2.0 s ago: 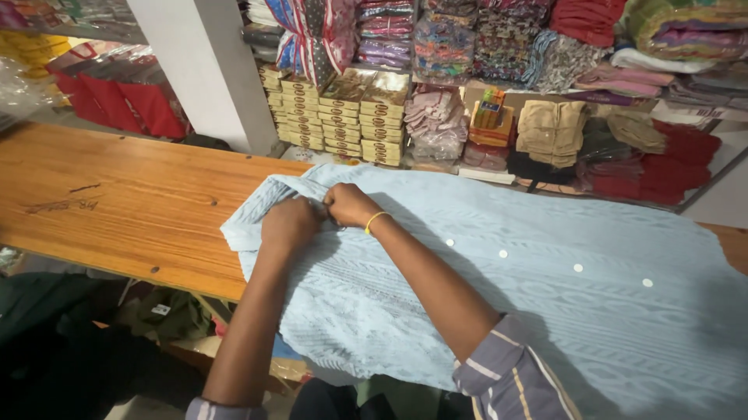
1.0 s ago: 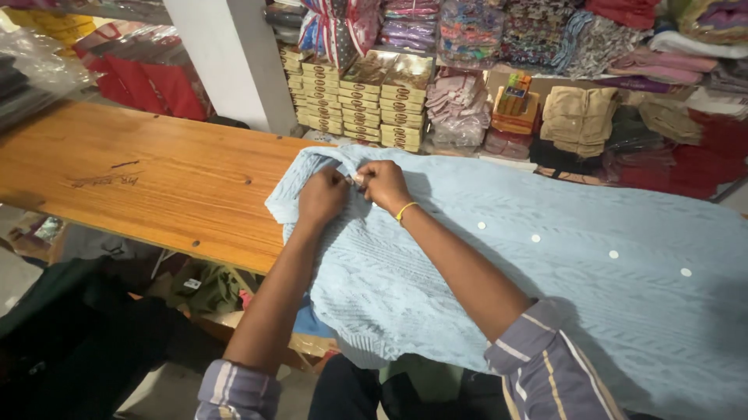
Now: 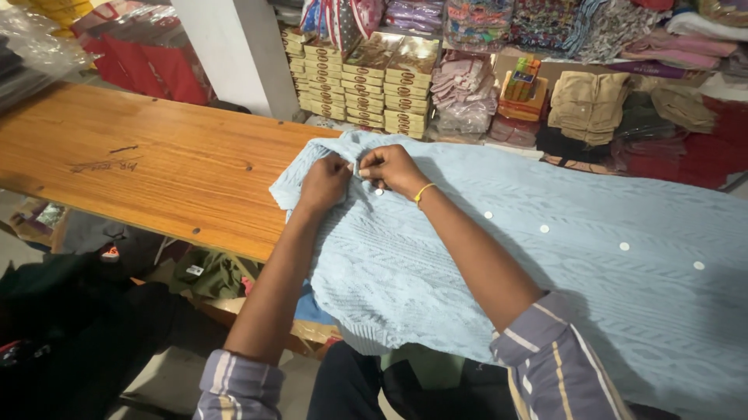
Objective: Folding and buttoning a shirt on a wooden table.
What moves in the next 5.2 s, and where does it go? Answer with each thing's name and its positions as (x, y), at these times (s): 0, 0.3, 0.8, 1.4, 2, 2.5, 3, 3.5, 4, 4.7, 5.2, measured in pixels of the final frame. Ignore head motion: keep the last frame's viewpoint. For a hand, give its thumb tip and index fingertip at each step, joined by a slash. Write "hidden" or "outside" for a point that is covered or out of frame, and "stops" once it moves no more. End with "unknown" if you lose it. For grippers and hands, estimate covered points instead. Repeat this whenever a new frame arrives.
right hand: (360, 172)/(362, 172) (357, 173)/(362, 172) (359, 172)/(355, 169) (359, 169)/(359, 170) (361, 176)/(356, 174) (352, 173)/(355, 176) (355, 169)/(357, 172) (354, 159)/(355, 162) (354, 162)/(356, 165) (352, 171)/(354, 170) (360, 159)/(356, 157)

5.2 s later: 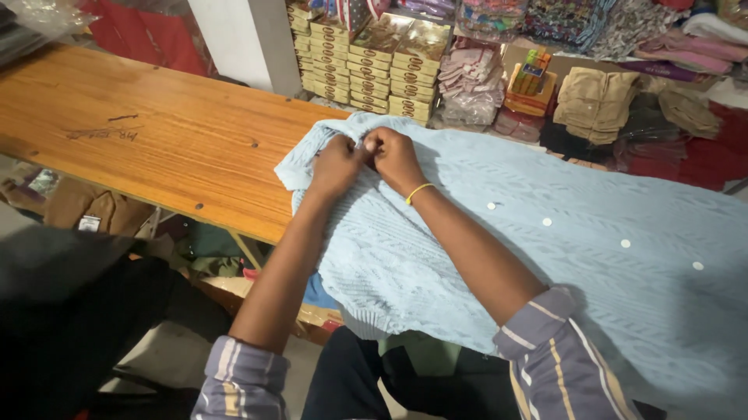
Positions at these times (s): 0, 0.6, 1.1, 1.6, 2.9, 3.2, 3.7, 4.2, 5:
light blue knit shirt: (532, 249) (535, 249) (527, 248) (524, 245) (520, 246) (522, 246) (523, 247) (525, 247) (432, 233)
left hand: (363, 142)/(351, 151) (355, 143)/(350, 148) (357, 146)/(353, 143) (349, 144)/(350, 140) (350, 137)/(335, 123) (349, 137)/(334, 124) (346, 140)/(325, 122) (344, 137)/(331, 119) (359, 143)/(342, 128)

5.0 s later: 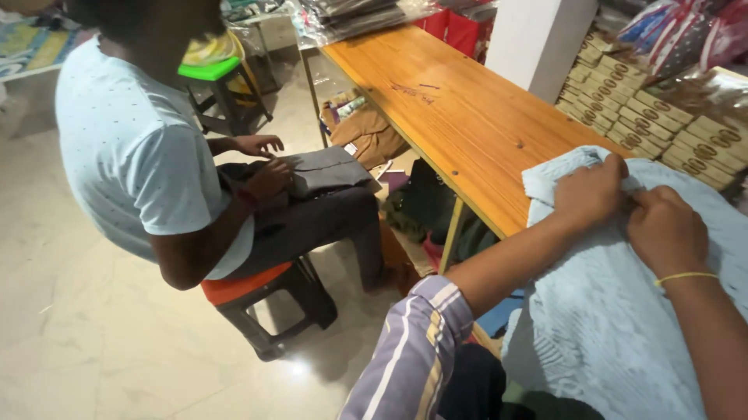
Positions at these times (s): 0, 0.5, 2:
light blue knit shirt: (660, 333) outside outside
left hand: (633, 196)/(622, 173) (634, 194)/(624, 178) (614, 198)/(616, 184)
right hand: (642, 207)/(640, 202) (654, 214)/(645, 199) (660, 209)/(682, 195)

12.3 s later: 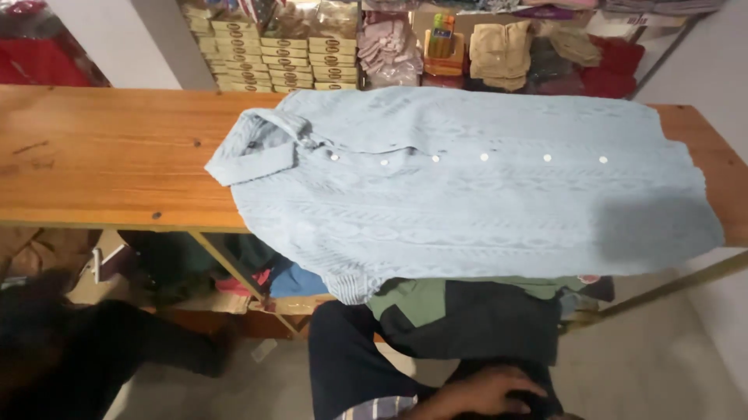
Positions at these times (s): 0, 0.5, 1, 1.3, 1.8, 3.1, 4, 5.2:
light blue knit shirt: (470, 187) (470, 187) (477, 194) (471, 199) (474, 197) (440, 198) (441, 210) (487, 203)
left hand: (525, 414)/(537, 401) (371, 294)/(376, 268) (329, 167)/(325, 168) (325, 168)/(316, 169) (338, 157)/(331, 158) (354, 160)/(343, 163) (361, 163)/(347, 164) (352, 153)/(344, 157)

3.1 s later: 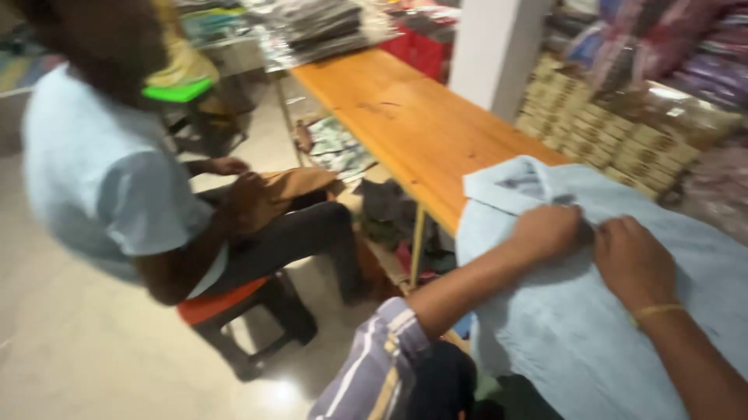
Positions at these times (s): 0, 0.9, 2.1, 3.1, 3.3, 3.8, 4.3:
light blue knit shirt: (649, 344) (640, 356) (717, 405) (717, 407) (717, 408) (720, 405) (719, 402)

